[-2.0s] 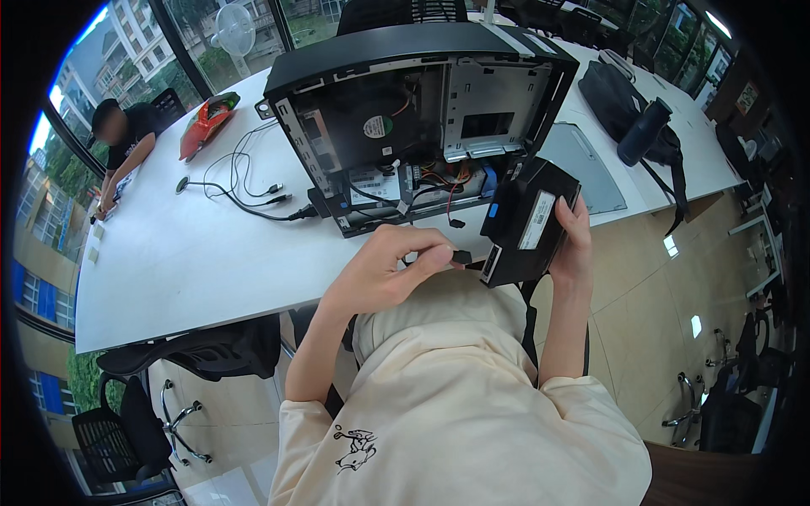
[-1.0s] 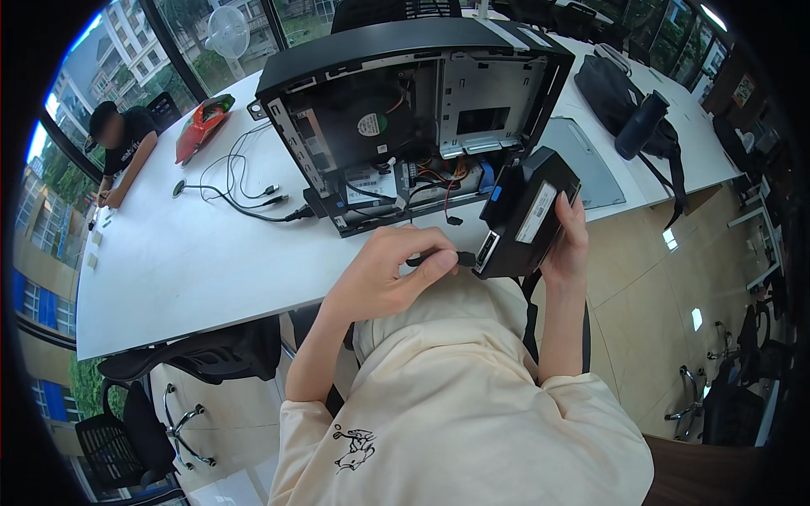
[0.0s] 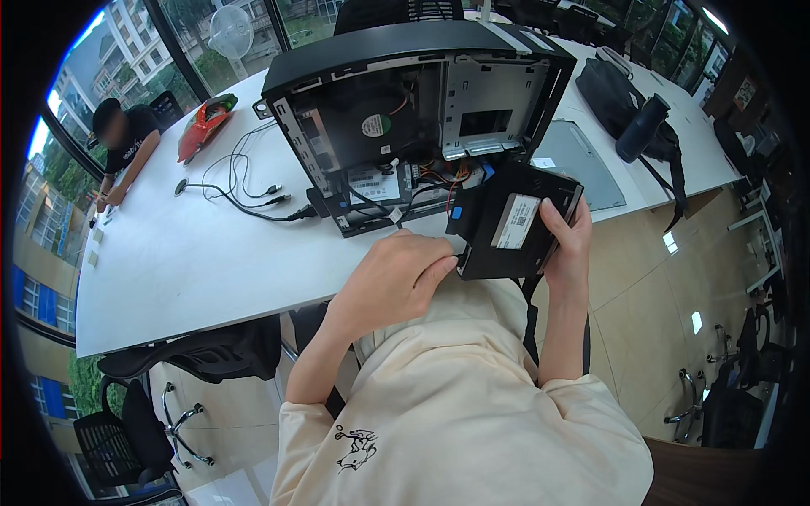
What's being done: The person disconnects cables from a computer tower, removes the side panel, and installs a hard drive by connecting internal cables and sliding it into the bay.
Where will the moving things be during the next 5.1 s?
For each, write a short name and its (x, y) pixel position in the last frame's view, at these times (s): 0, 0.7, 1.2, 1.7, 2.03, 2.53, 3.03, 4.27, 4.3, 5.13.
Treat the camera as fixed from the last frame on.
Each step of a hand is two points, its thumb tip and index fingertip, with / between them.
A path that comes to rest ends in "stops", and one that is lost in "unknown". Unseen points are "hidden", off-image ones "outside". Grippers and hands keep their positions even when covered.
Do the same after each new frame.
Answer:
black drive with white label: (516, 221) (531, 219) (532, 207) (525, 213) (515, 216) (515, 215) (508, 211) stops
black SATA data cable: (457, 262) (419, 248) (419, 248) (419, 248) (419, 248) (419, 248) (419, 248) (419, 248) (419, 248) hidden
red and black drive power cable: (451, 202) (455, 216) (463, 213) (465, 219) (459, 227) (460, 225) (451, 218) stops
left hand: (451, 265)/(446, 266) (456, 226)/(458, 213) (463, 226)/(467, 218) (466, 230)/(459, 233) (458, 239)/(454, 235) (462, 235)/(454, 235) (456, 228)/(451, 229) (453, 234)/(443, 242) (453, 234)/(443, 242) (449, 231)/(446, 222)
right hand: (543, 201)/(549, 179) (553, 205)/(556, 175) (557, 193)/(564, 169) (547, 201)/(563, 175) (535, 201)/(552, 176) (535, 201)/(553, 177) (530, 199)/(551, 177) (522, 197)/(534, 179) stops

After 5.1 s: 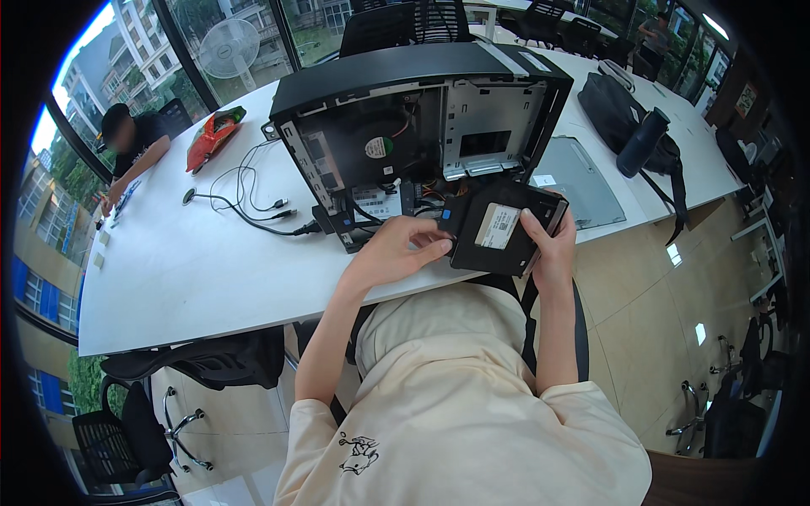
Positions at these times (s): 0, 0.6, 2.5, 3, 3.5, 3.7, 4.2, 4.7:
black drive with white label: (501, 228) (492, 237) (480, 214) (473, 152) (483, 135) (490, 131) (496, 127) (498, 127)
left hand: (449, 248)/(447, 239) (472, 243)/(457, 207) (459, 222)/(448, 204) (459, 165)/(436, 150) (467, 143)/(435, 120) (472, 138)/(436, 115) (479, 135)/(428, 112) (463, 135)/(434, 129)
right hand: (524, 213)/(535, 194) (505, 234)/(527, 198) unknown

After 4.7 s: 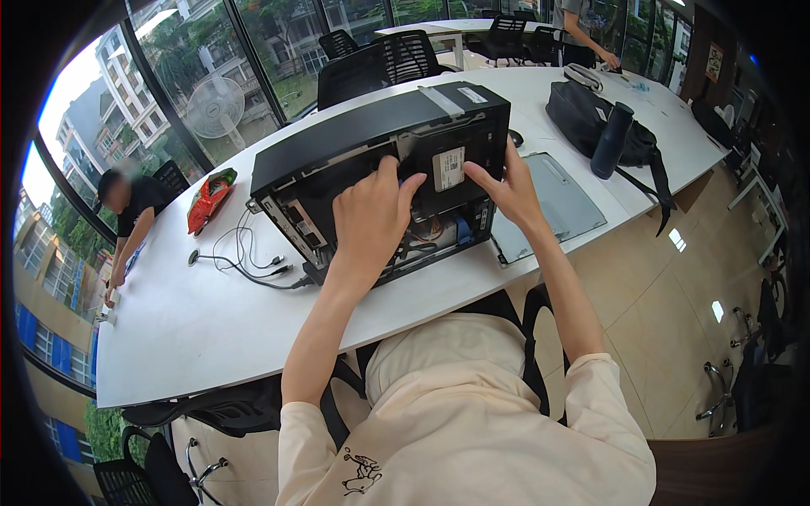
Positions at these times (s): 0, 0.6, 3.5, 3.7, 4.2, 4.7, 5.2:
small black gadget: hidden hidden (425, 467) (462, 382) (474, 339) (489, 330) hidden
left hand: (420, 180)/(395, 179) (425, 181)/(397, 169) (423, 486)/(435, 460) (447, 404)/(446, 384) (486, 350)/(474, 334) (500, 344)/(486, 316) (489, 353)/(484, 332)

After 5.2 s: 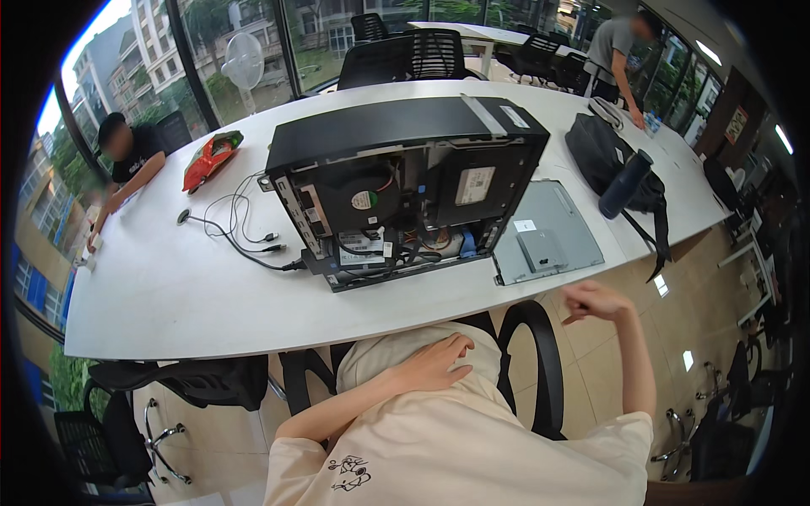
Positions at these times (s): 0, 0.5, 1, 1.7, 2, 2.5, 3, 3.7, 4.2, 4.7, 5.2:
metal computer side panel: (545, 234) (545, 234) (545, 234) (545, 234) (545, 234) (545, 234) (545, 234) (546, 231) (546, 228) (566, 244) (598, 286)
black computer tower: (405, 190) (405, 190) (405, 190) (405, 190) (405, 190) (402, 188) (405, 194) (405, 202) (403, 225) stops
left hand: (470, 369)/(469, 347) (466, 369)/(462, 356) (456, 365)/(450, 354) (417, 342)/(414, 327) (354, 265)/(287, 229) (369, 254)/(290, 221) (371, 249)/(300, 221) (370, 258)/(303, 233) (495, 328)/(499, 283) (499, 319)/(504, 277) (514, 320)/(518, 309)
right hand: (567, 287)/(581, 307) (624, 222)/(628, 228) (631, 214)/(637, 216) (643, 208)/(646, 206) (561, 218)/(563, 206) (502, 231)/(512, 195) (501, 251)/(518, 207) (581, 230)/(597, 214) (590, 235)/(593, 223) (619, 250)/(614, 252) (673, 288)/(669, 260)

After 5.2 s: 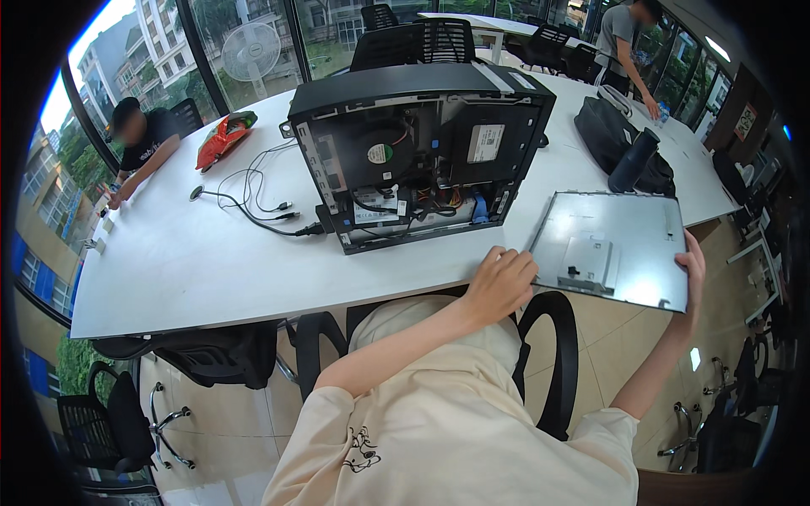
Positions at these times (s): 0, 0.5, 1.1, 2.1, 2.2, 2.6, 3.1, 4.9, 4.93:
metal computer side panel: (610, 248) (545, 315) (453, 310) (444, 303) (442, 297) (412, 231) (409, 255) (426, 289) (425, 282)
left hand: (527, 287)/(530, 274) (466, 398)/(460, 406) (378, 384)/(376, 392) (382, 370)/(369, 356) (381, 346)/(362, 328) (374, 210)/(324, 186) (348, 208)/(321, 223) (341, 226)/(321, 250) (337, 213)/(321, 241)
right hand: (684, 257)/(679, 232) (641, 306)/(621, 265) (540, 286)/(526, 254) (540, 271)/(526, 249) (555, 247)/(539, 231) (581, 165)/(562, 174) (590, 176)/(580, 196) (580, 181)/(584, 205) (578, 169)/(584, 194)

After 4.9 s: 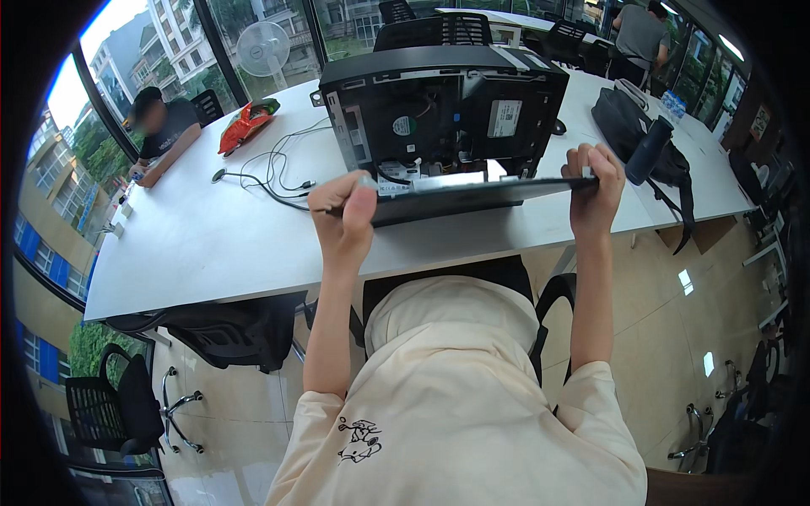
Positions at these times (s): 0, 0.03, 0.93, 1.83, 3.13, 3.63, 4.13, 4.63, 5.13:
metal computer side panel: (456, 201) (454, 197) (466, 254) (465, 258) (453, 165) (446, 146) (444, 142) stops
thick black power cord: (275, 196) (275, 196) (275, 196) (275, 196) (275, 196) (275, 196) (275, 196) (275, 196) (257, 203)
left hand: (367, 183)/(346, 213) (364, 170)/(346, 205) (392, 309)/(359, 302) (395, 316)/(360, 300) (350, 111)/(324, 116) (355, 79)/(332, 62) (358, 78)/(332, 63) (334, 182)/(329, 166) (331, 199)/(330, 193)
right hand: (594, 154)/(599, 179) (592, 143)/(598, 168) (611, 239)/(608, 254) (608, 248)/(606, 259) (577, 83)/(576, 95) (546, 62)/(548, 58) (534, 74)/(545, 60) (541, 79)/(553, 61) (431, 48)/(440, 22)

